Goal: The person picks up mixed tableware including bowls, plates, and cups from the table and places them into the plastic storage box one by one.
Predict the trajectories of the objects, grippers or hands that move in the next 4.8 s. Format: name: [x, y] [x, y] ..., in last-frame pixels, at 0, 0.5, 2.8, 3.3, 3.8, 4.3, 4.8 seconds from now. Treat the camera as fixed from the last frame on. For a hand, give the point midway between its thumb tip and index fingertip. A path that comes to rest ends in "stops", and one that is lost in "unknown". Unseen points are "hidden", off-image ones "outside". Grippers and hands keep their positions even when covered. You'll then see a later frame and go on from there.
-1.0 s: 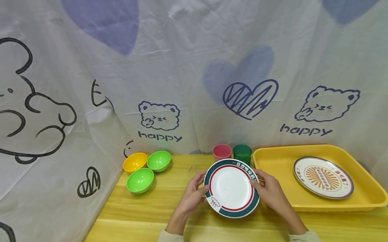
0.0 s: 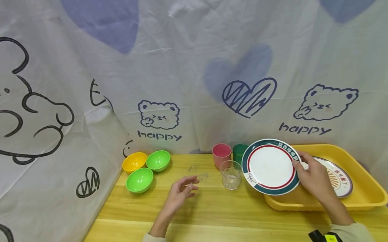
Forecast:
white plate with teal and red rim: [272, 167] [301, 163] hidden hidden [322, 174] stops
green plastic bowl: [140, 181] [140, 181] [140, 181] [141, 181] [142, 178] [147, 174] [153, 171]
left hand: [194, 177] [169, 171] [133, 182] [133, 181] [134, 178] [138, 174] [144, 170]
right hand: [288, 154] [319, 152] unknown

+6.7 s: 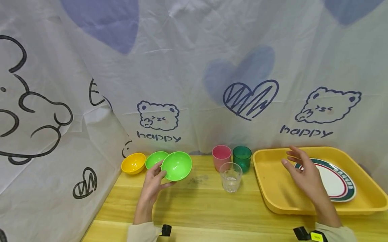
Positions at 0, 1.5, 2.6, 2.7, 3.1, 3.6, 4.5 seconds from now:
green plastic bowl: [176, 166] [199, 173] [217, 184] [217, 184] [219, 186] [224, 184] [265, 154]
left hand: [166, 163] [188, 168] [203, 174] [204, 175] [206, 175] [209, 174] [172, 173]
right hand: [280, 150] [250, 159] [227, 172] [226, 173] [227, 174] [230, 172] [274, 144]

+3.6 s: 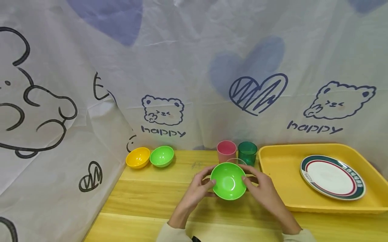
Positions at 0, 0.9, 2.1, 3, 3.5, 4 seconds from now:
green plastic bowl: [229, 181] [272, 150] [281, 161] stops
green plastic bowl: [162, 157] [162, 157] [163, 156] [164, 156] [169, 157] [177, 156]
left hand: [214, 170] [177, 169] [159, 161] [160, 162] [163, 161] [169, 158]
right hand: [235, 169] [281, 141] [286, 153] [287, 152] [288, 152] [283, 150]

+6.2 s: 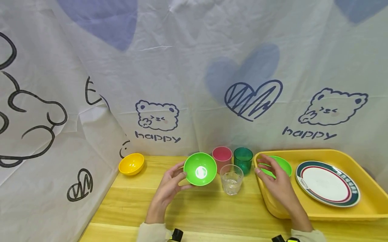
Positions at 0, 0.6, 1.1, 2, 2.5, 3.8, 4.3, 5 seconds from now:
green plastic bowl: [200, 169] [210, 173] [218, 179] [224, 182] [234, 183] [288, 192] [289, 196] [290, 197]
left hand: [187, 165] [196, 168] [202, 171] [208, 173] [200, 168] [128, 161] [128, 165] [130, 167]
right hand: [253, 159] [241, 163] [232, 167] [232, 167] [240, 165] [290, 175] [291, 180] [292, 183]

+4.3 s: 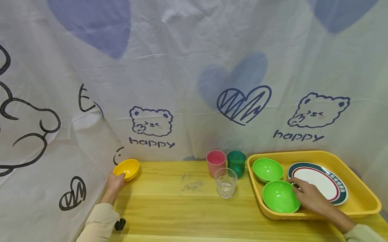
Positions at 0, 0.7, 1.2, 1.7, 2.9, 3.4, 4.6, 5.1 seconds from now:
yellow plastic bowl: [126, 170] [128, 171] [130, 173] [138, 170] [169, 170] [175, 171] [196, 180] [203, 185]
left hand: [123, 171] [124, 173] [125, 174] [132, 171] [159, 168] [164, 169] [184, 174] [191, 176]
right hand: [283, 181] [284, 183] [287, 179] [288, 172] [273, 159] [265, 157] [235, 167] [224, 172]

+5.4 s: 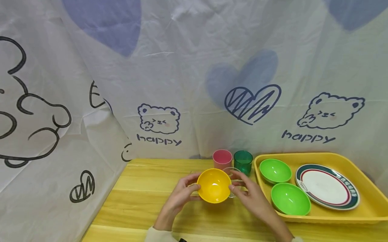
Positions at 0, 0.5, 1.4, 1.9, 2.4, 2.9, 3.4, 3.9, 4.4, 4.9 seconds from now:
yellow plastic bowl: [214, 186] [219, 188] [230, 188] [256, 177] [278, 181] [289, 180] [291, 188] [291, 195] [285, 195] [286, 195]
left hand: [201, 177] [206, 178] [212, 176] [215, 174] [223, 172] stops
right hand: [226, 175] [226, 177] [237, 171] [264, 163] [283, 165] [295, 167] [297, 173] [293, 177] [289, 178] [288, 177]

